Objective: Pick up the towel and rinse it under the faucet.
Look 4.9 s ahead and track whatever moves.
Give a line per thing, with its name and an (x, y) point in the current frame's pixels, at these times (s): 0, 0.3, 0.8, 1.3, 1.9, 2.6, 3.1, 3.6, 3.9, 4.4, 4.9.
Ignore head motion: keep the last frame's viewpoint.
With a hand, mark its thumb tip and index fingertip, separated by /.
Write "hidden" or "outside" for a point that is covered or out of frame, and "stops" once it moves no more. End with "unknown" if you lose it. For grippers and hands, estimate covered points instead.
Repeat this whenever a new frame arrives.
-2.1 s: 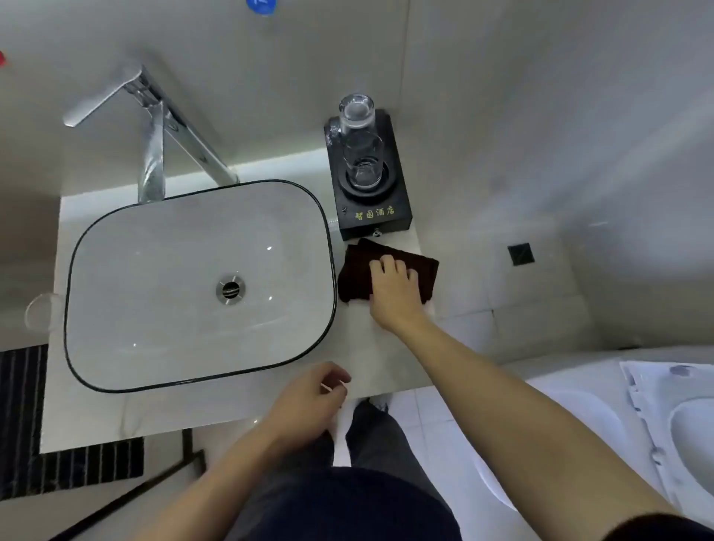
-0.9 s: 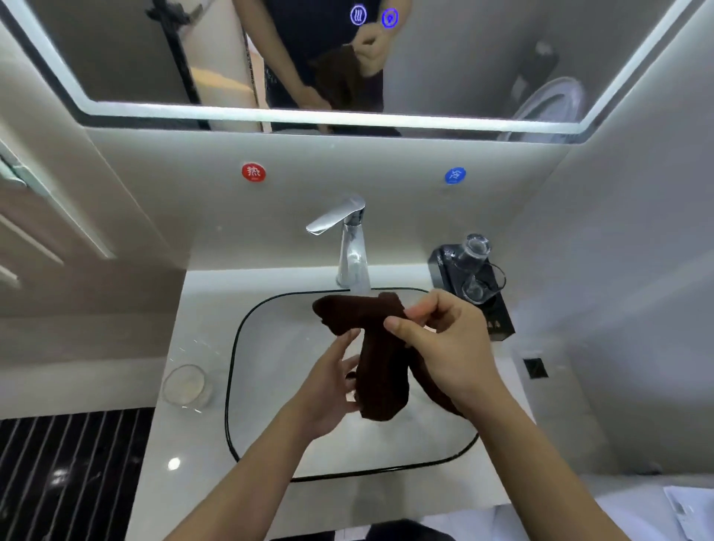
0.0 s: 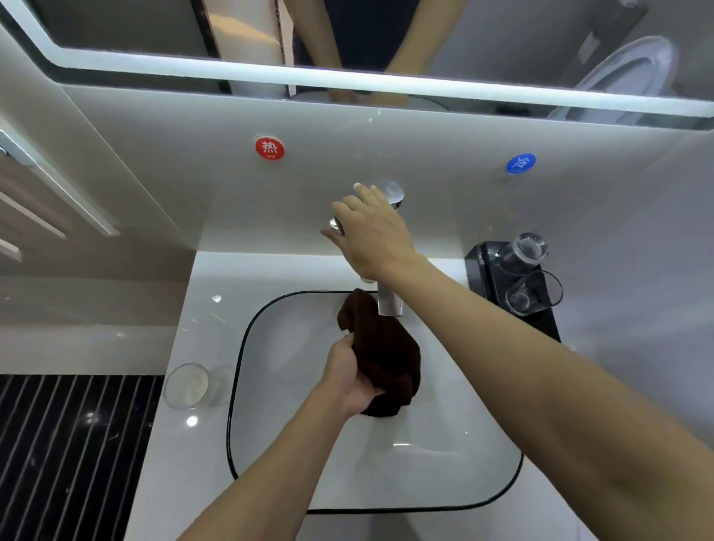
dark brown towel: (383, 355) (389, 348) (389, 348) (388, 348) (370, 350) (405, 341) (379, 338) (359, 328) (379, 332) (376, 338) (398, 329)
left hand: (369, 335)/(387, 334) (379, 329)/(398, 330) (375, 330)/(396, 328) (374, 329)/(391, 326) (365, 325)/(386, 327) (387, 284)/(391, 299) (337, 283)/(347, 291) (315, 306)/(323, 297) (371, 313)/(397, 319) (390, 313)/(395, 314) (385, 287)/(418, 302)
right hand: (327, 228)/(344, 224) (326, 223)/(341, 224) (329, 212)/(343, 218) (334, 220)/(339, 197) (364, 322)/(364, 321) (420, 327)/(428, 313) (402, 323)/(417, 314) (399, 324)/(387, 308) (423, 288)/(385, 292) (379, 304)/(384, 310) (425, 300)/(416, 312)

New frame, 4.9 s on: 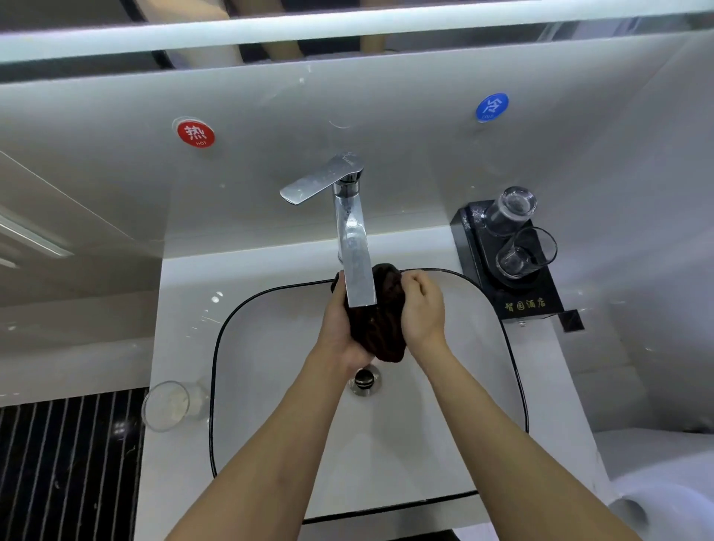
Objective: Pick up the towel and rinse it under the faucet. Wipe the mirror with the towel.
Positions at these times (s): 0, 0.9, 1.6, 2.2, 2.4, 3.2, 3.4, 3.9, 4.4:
dark brown towel: (378, 316) (309, 346) (237, 341) (326, 254) (443, 233) outside outside outside (655, 146)
left hand: (358, 272)/(395, 283) (299, 309)/(307, 308) (188, 218)/(218, 197) (284, 110)/(307, 131) (434, 208)/(401, 32) unknown
right hand: (403, 280)/(396, 294) (314, 249)/(331, 276) (271, 301)/(271, 295) (423, 110)/(488, 107) outside/(625, 6) outside outside unknown

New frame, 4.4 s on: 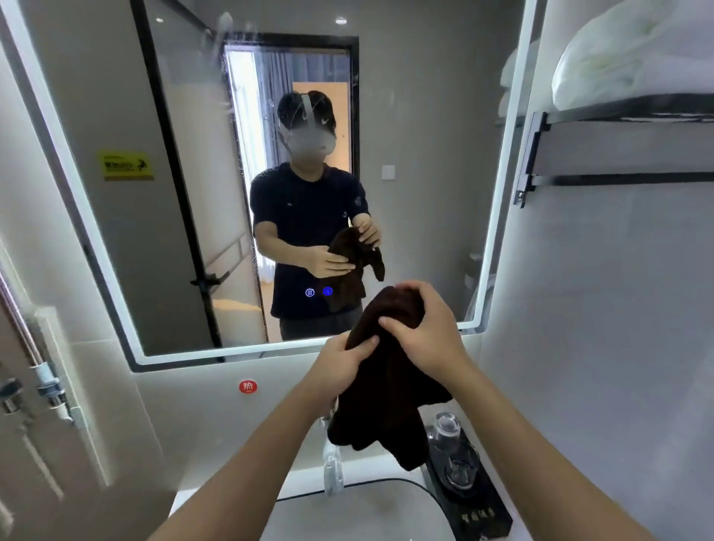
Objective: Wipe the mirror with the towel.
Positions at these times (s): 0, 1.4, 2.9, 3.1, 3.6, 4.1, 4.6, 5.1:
dark brown towel: (385, 377) (491, 23) (482, 59) outside (389, 78) (422, 20) (354, 56) outside
left hand: (374, 338)/(384, 341) (345, 125)/(379, 30) (342, 130)/(375, 31) (344, 132)/(375, 30) (282, 112)/(288, 2) (276, 113)/(275, 10) (274, 117)/(269, 8) (267, 111)/(263, 8)
right hand: (381, 320)/(393, 290) outside outside outside (341, 78)/(349, 14) outside (316, 65)/(305, 3) outside

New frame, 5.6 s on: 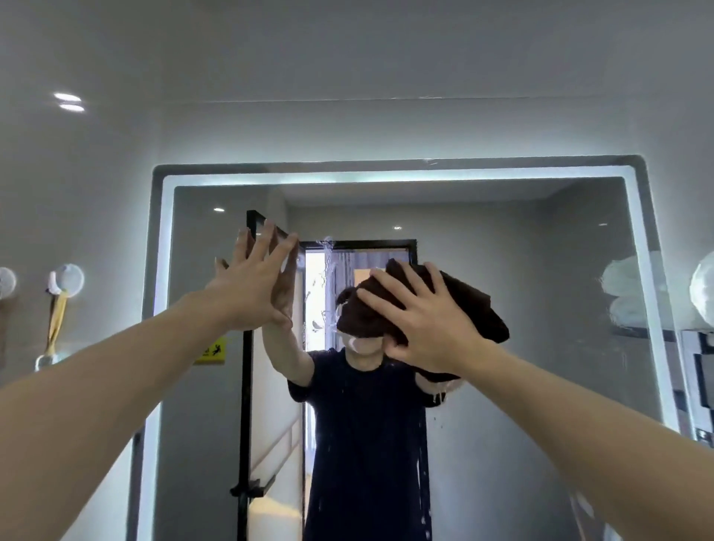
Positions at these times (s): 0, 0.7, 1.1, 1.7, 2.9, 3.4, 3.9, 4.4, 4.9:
dark brown towel: (424, 316) (366, 263) (398, 273) (320, 250) (259, 277) (275, 244) (211, 201) (204, 300) (205, 410)
left hand: (297, 326)/(292, 230) (292, 327)/(273, 222) (257, 347)/(257, 243) (229, 350)/(211, 243) (191, 361)/(158, 264) (187, 362)/(155, 273) (178, 360)/(161, 276) (74, 288)/(118, 267) (185, 325)/(200, 284)
right hand: (382, 340)/(365, 291) (318, 263)/(319, 214) (354, 284)/(340, 234) (273, 260)/(266, 209) (211, 293)/(198, 241) (231, 261)/(211, 209) (155, 207)/(149, 155) (147, 325)/(135, 271) (149, 436)/(127, 376)

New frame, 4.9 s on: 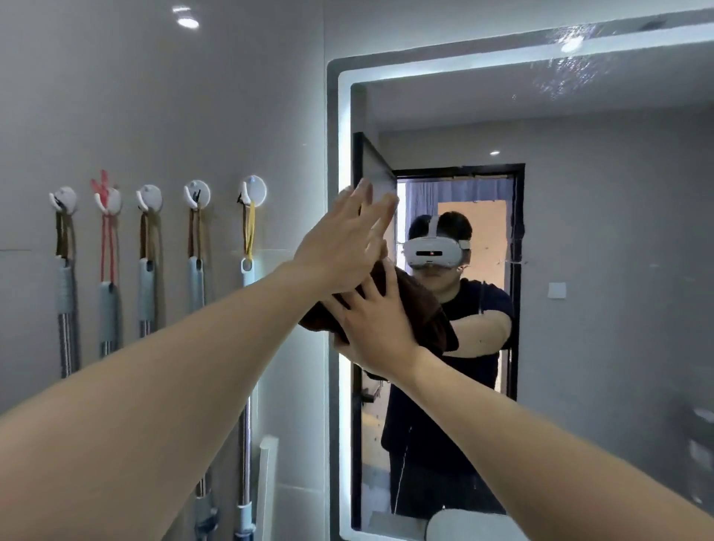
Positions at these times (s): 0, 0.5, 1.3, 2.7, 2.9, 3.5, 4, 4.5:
dark brown towel: (388, 315) (467, 299) outside outside outside (555, 385) (404, 393) (392, 507)
left hand: (382, 230)/(390, 188) (425, 225)/(433, 201) (706, 318)/outside (686, 287)/outside (595, 277)/(620, 212) (434, 279)/(434, 224) (402, 296)/(416, 242) (441, 387)/(480, 313)
right hand: (340, 333)/(320, 279) (420, 311)/(408, 258) outside outside outside (499, 372)/(521, 319) (360, 400)/(363, 344) (348, 514)/(332, 469)

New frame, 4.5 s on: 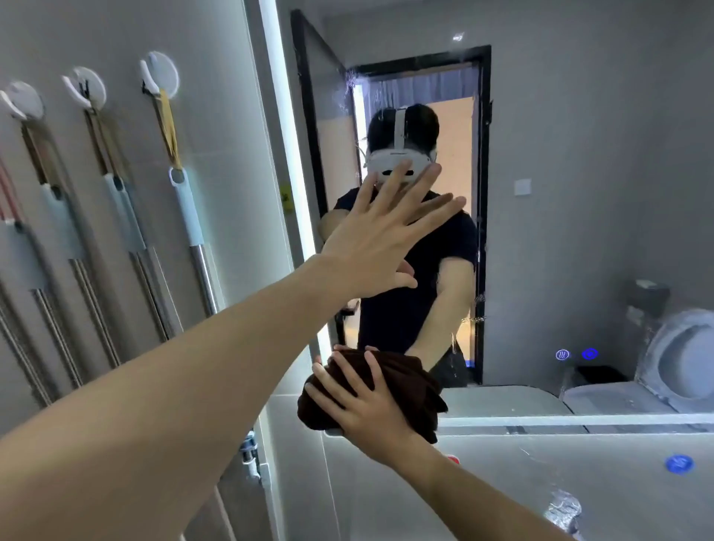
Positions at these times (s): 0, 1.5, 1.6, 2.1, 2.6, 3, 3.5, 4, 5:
dark brown towel: (377, 395) (640, 301) (677, 306) outside outside (676, 422) (561, 422) (415, 432) (644, 407)
left hand: (414, 280)/(450, 195) (568, 260)/(604, 214) (586, 271)/(627, 218) (665, 300)/outside (670, 298)/outside (627, 291)/(669, 242) (524, 297)/(534, 231) stops
right hand: (337, 408)/(316, 373) (591, 310)/(593, 257) (627, 312)/(629, 260) outside outside (640, 404)/(687, 376) (520, 409)/(552, 374) (382, 433)/(367, 403) (646, 387)/(694, 372)

